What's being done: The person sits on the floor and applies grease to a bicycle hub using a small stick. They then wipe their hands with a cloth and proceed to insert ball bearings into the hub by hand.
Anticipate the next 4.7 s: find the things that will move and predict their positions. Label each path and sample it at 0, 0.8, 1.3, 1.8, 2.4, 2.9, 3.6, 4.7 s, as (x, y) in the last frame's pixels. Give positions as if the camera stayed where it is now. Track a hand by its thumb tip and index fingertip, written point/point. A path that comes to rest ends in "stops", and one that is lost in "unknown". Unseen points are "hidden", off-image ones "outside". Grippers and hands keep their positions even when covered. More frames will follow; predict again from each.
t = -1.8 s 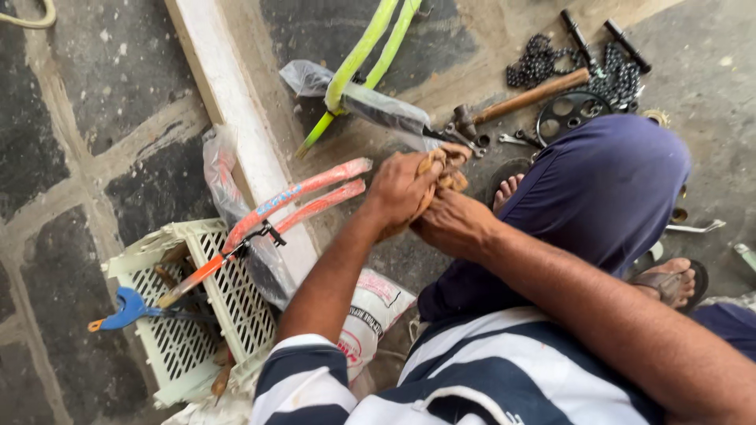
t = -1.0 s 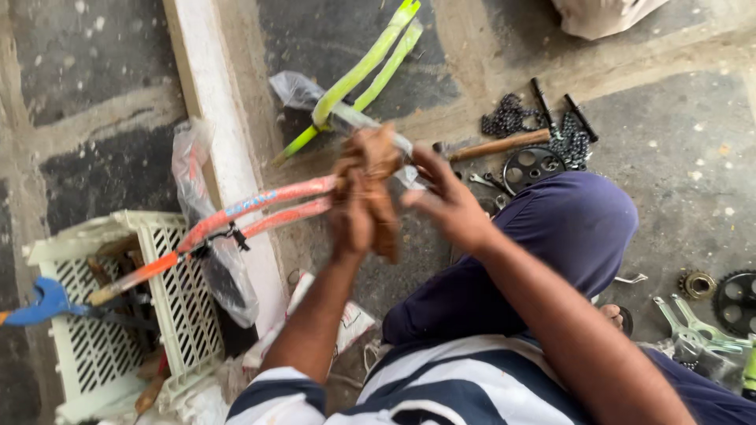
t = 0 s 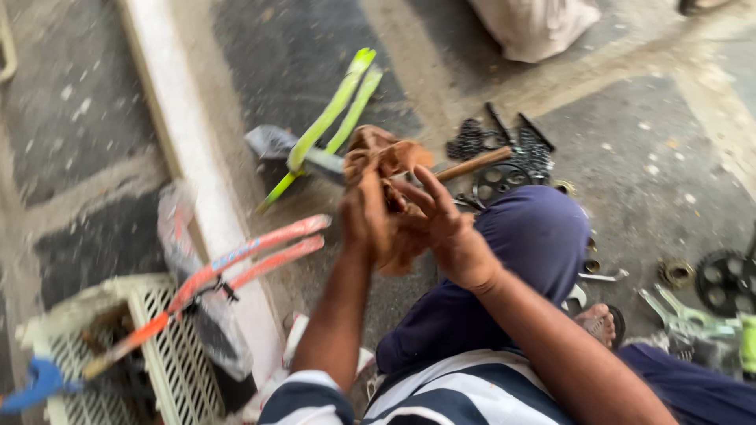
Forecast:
brown cloth rag: (390, 177) (385, 222) (342, 262) (372, 271) (355, 229) (335, 206) hidden hidden
left hand: (390, 185)/(381, 163) (377, 208)/(378, 190) (352, 228)/(367, 217) (358, 234)/(388, 229) (344, 238)/(353, 234) (333, 203)/(344, 205) (443, 277)/(432, 264) (406, 280)/(387, 260)
right hand: (465, 219)/(408, 175) (382, 243)/(380, 200) (382, 259)/(352, 247) (364, 247)/(357, 202) (364, 276)/(357, 265) (353, 261)/(338, 221) (675, 314)/(698, 303) (674, 346)/(688, 341)

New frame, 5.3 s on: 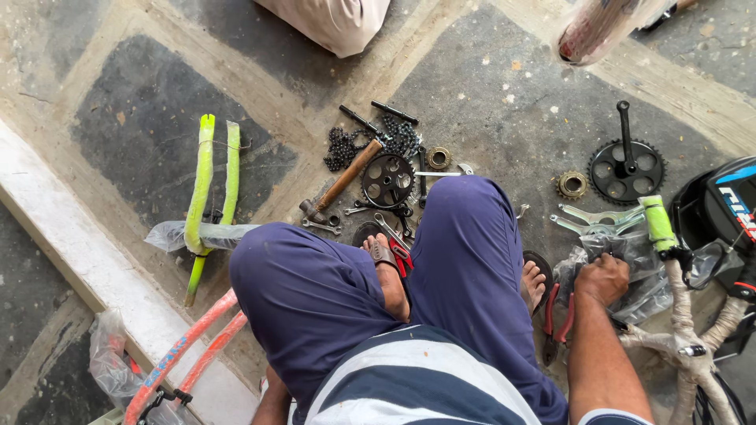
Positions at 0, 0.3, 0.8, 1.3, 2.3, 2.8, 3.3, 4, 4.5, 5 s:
handful of steel ball bearings: hidden hidden hidden hidden hidden (376, 273) (377, 265) (383, 263) (388, 254) (389, 258)
left hand: (314, 335)/(292, 315) (317, 340)/(292, 319) (318, 340)/(290, 317) (305, 342)/(283, 329) (392, 233)/(438, 253) (371, 234)/(381, 259) (371, 228)/(380, 256) (376, 228)/(385, 249) (380, 223)/(390, 246) (380, 224)/(390, 244)
right hand: (601, 248)/(602, 245) (600, 247)/(601, 244) (598, 243)/(600, 240) (609, 245)/(609, 239) (422, 298)/(406, 279) (559, 244)/(554, 236) (609, 254)/(619, 239) (601, 238)/(607, 244) (608, 241)/(604, 247) (601, 245)/(606, 243)

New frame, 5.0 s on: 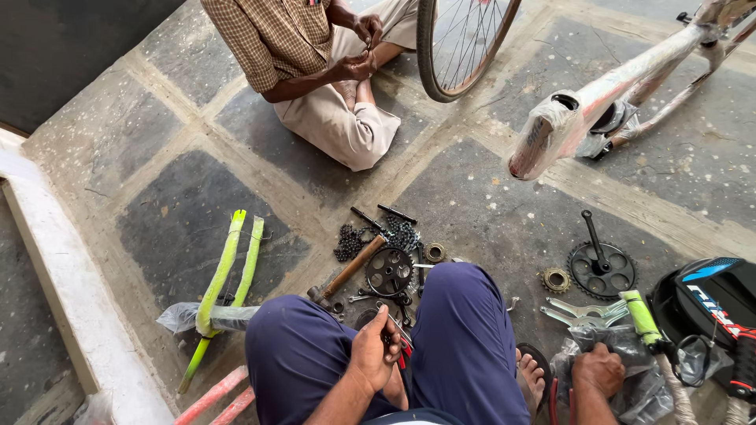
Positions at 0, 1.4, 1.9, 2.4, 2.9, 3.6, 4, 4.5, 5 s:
handful of steel ball bearings: (387, 341) (378, 352) (380, 346) (381, 345) (385, 342) (374, 344) (372, 345) (380, 345) hidden
left hand: (381, 307)/(389, 328) (376, 320)/(383, 340) (375, 318)/(384, 337) (375, 312)/(385, 330) (379, 314)/(388, 331) (368, 316)/(378, 333) (364, 316)/(374, 335) (373, 313)/(382, 334) (377, 325)/(390, 329)
right hand: (591, 338)/(597, 338) (481, 339)/(479, 330) (593, 347)/(599, 335) (593, 342)/(592, 340) (589, 341)/(590, 341) (582, 341)/(594, 337) (585, 338)/(590, 337) (592, 337)/(594, 329) (392, 359)/(385, 339)

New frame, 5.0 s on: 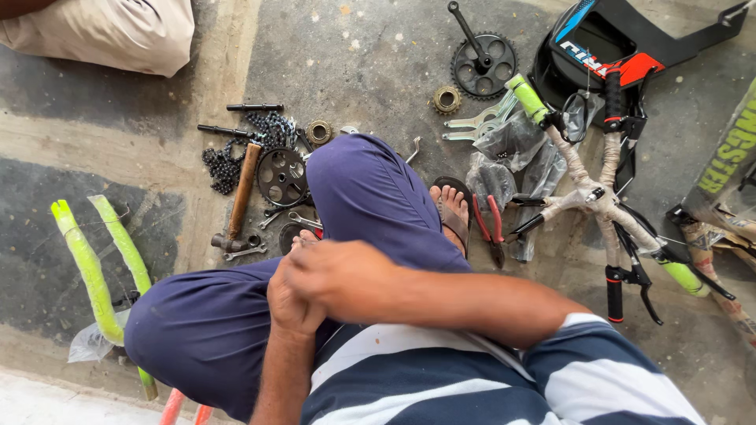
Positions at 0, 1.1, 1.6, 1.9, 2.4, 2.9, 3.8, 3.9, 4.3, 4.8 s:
clear plastic bag of bearings: (514, 142) (514, 142) (514, 142) (514, 142) (514, 142) (514, 142) (514, 142) (514, 142) (514, 142) (503, 132)
left hand: (291, 245)/(304, 243) (296, 234)/(309, 243) (290, 237)/(306, 246) (287, 238)/(302, 249) (285, 239)/(301, 249) (285, 240)/(301, 249) (287, 239)/(303, 248) (287, 239)/(303, 248) (298, 231)/(314, 238) (303, 223)/(321, 230)
right hand: (316, 276)/(298, 262) (486, 146)/(495, 146) (483, 141)/(491, 144) (486, 143)/(488, 138) (488, 142)/(486, 141) (484, 148)/(486, 144) (484, 145)/(493, 144) (483, 148)/(490, 146) (477, 146)/(494, 150) (474, 134)/(500, 151)

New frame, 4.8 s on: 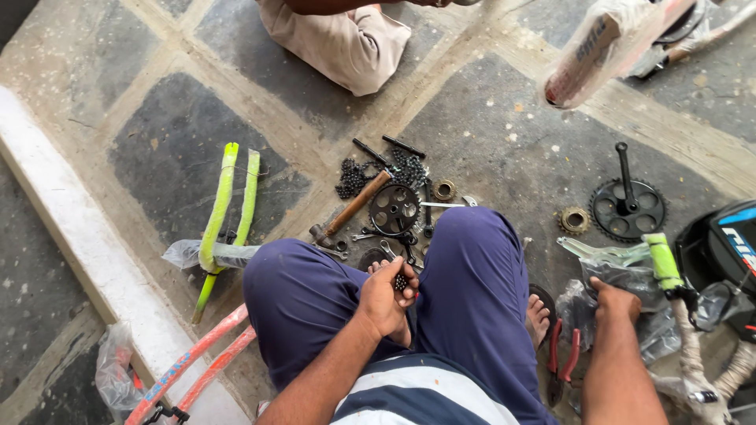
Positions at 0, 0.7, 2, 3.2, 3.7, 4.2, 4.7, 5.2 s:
small metal bearing cup: hidden hidden (481, 231) hidden hidden (459, 212) (443, 264) (450, 269)
left hand: (396, 256)/(407, 271) (392, 258)/(404, 272) (453, 257)/(496, 267) (487, 233)/(487, 213) (504, 218)/(501, 214) (465, 221)/(466, 203) (446, 281)/(453, 252) (452, 285)/(454, 260)
right hand: (586, 263)/(606, 293) (591, 270)/(604, 289) (488, 253)/(466, 251) (435, 331)/(439, 328) (443, 316)/(436, 311) (447, 296)/(440, 293) (479, 277)/(471, 266) (467, 272)/(464, 264)

